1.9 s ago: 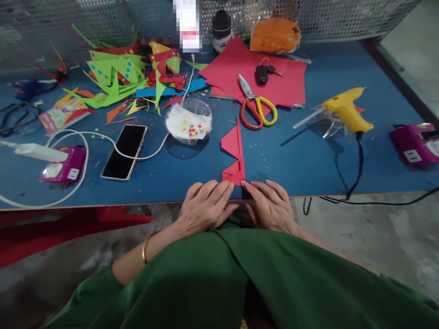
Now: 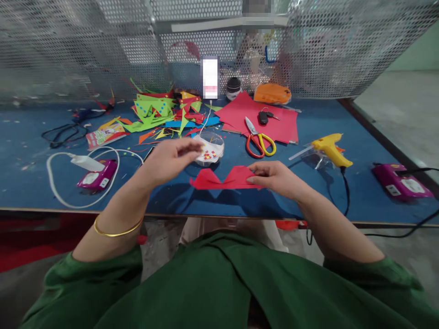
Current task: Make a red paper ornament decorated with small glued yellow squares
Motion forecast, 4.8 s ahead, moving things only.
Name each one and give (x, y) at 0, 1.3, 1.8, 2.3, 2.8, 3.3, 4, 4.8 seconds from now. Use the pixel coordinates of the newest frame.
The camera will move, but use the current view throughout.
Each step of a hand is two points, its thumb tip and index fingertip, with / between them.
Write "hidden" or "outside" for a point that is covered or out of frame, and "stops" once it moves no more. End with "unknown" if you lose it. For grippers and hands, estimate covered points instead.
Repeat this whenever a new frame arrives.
folded red paper ornament: (224, 181) (249, 179) (247, 176) (246, 174) stops
left hand: (198, 153)/(201, 151) (246, 194)/(246, 195) (243, 196)/(245, 198) (245, 191)/(241, 195) (244, 191)/(240, 193) (245, 194)/(249, 192) (247, 218)/(247, 194) (244, 217)/(245, 197)
right hand: (245, 179)/(242, 177) (255, 194)/(251, 196) (254, 195)/(253, 197) (254, 193)/(257, 198) (253, 194)/(257, 198) (254, 194)/(258, 198) (253, 212)/(247, 192) (253, 215)/(254, 191)

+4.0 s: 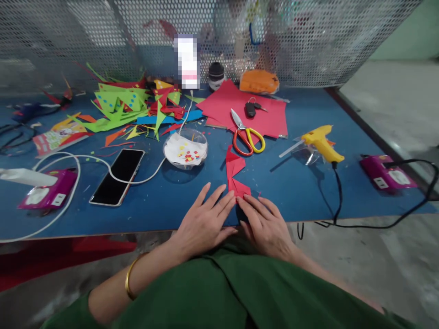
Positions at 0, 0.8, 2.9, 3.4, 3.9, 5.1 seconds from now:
folded red paper ornament: (234, 175) (235, 177) (227, 163) (223, 177) (202, 175) (220, 170)
yellow hot glue gun: (320, 141) (320, 141) (320, 141) (320, 141) (323, 140) (264, 129)
left hand: (237, 228)/(236, 200) (234, 227)/(234, 204) (222, 154)/(221, 149) (217, 174)/(217, 172) (196, 172)/(198, 170) (220, 157)/(220, 157)
right hand: (243, 220)/(236, 200) (244, 224)/(243, 200) (250, 148)/(253, 148) (244, 172)/(244, 163) (321, 150)/(330, 148) (239, 140)/(247, 142)

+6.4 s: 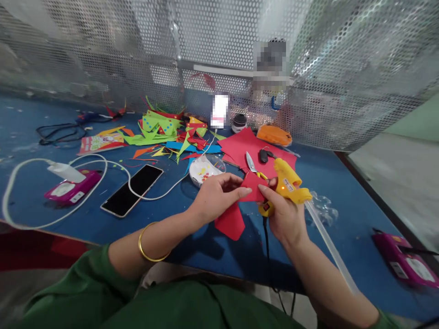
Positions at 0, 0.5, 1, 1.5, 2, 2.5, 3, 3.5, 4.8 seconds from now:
folded red paper ornament: (240, 199) (228, 189) (223, 189) (219, 196) (219, 197) (219, 197) (219, 197) (220, 197) (221, 194)
yellow hot glue gun: (288, 182) (282, 181) (255, 200) (247, 203) (246, 202) (247, 202) (247, 201) (248, 201) (249, 207)
left hand: (252, 193)/(247, 190) (234, 180)/(235, 177) (231, 178)/(229, 176) (230, 179)/(233, 175) stops
right hand: (260, 184)/(268, 185) (270, 186)/(267, 185) (247, 216)/(249, 199) (240, 217)/(246, 209) (239, 215)/(247, 209) (239, 213)/(248, 210) (238, 213)/(249, 212) (238, 213)/(250, 214) (244, 226)/(248, 214)

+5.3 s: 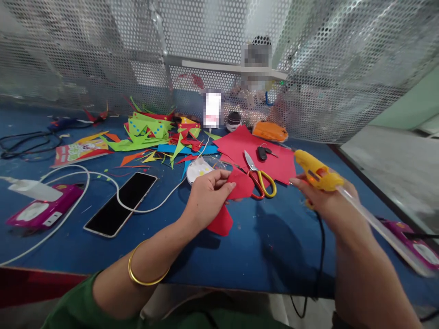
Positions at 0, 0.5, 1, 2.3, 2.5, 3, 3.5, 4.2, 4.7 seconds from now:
folded red paper ornament: (231, 197) (237, 203) (240, 209) (162, 190) (162, 190) (166, 192) (234, 200) (234, 204) (234, 206)
yellow hot glue gun: (316, 173) (324, 187) (331, 198) stops
small yellow paper square: hidden hidden hidden hidden hidden hidden (268, 164) (249, 186) (247, 188)
left hand: (238, 184)/(242, 178) (245, 192)/(250, 188) (247, 200)/(255, 195) (167, 172)/(168, 168) (168, 173)/(168, 169) (172, 175)/(174, 170) (244, 186)/(243, 173) (247, 190)/(245, 188) (249, 189)/(245, 191)

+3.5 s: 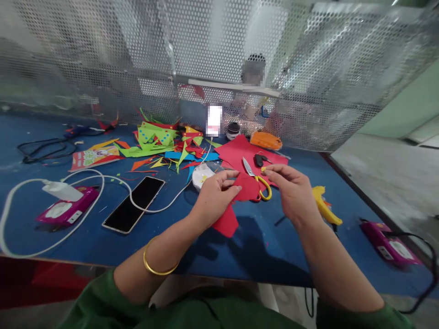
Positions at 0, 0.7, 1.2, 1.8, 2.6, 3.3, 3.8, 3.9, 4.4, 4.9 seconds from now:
folded red paper ornament: (235, 199) (235, 203) (236, 206) (236, 206) (237, 207) (238, 208) (235, 204) (235, 205) (235, 206) (238, 203)
small yellow paper square: (263, 170) (248, 189) (246, 190) (250, 191) (247, 192) (247, 192) (244, 187) (244, 187) (243, 187) (246, 184)
left hand: (243, 188)/(243, 177) (246, 192)/(245, 190) (248, 191)/(244, 193) (248, 193)/(245, 194) (247, 194)/(247, 192) (248, 194)/(248, 195) (247, 190)/(246, 189) (246, 188)/(245, 190) (247, 186)/(245, 193) (253, 191)/(248, 195)
right hand: (263, 173)/(262, 171) (254, 188)/(251, 192) (252, 190)/(248, 193) (254, 189)/(255, 195) (251, 190)/(253, 197) (251, 190)/(255, 195) (251, 190)/(252, 181) (251, 191)/(252, 181) (250, 193)/(251, 182) (254, 189)/(256, 179)

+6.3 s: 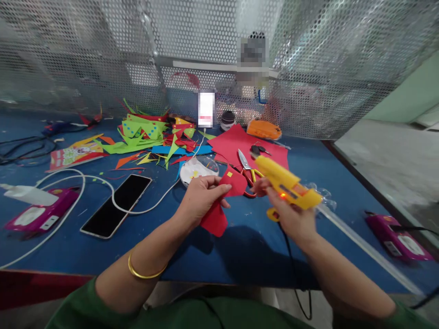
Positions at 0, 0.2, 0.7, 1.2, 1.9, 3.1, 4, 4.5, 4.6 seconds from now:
yellow hot glue gun: (284, 181) (274, 196) (266, 208) stops
right hand: (267, 188)/(264, 187) (258, 202)/(252, 202) (252, 213)/(254, 216) (252, 214)/(255, 216) (251, 213)/(256, 217) (251, 213)/(259, 220) stops

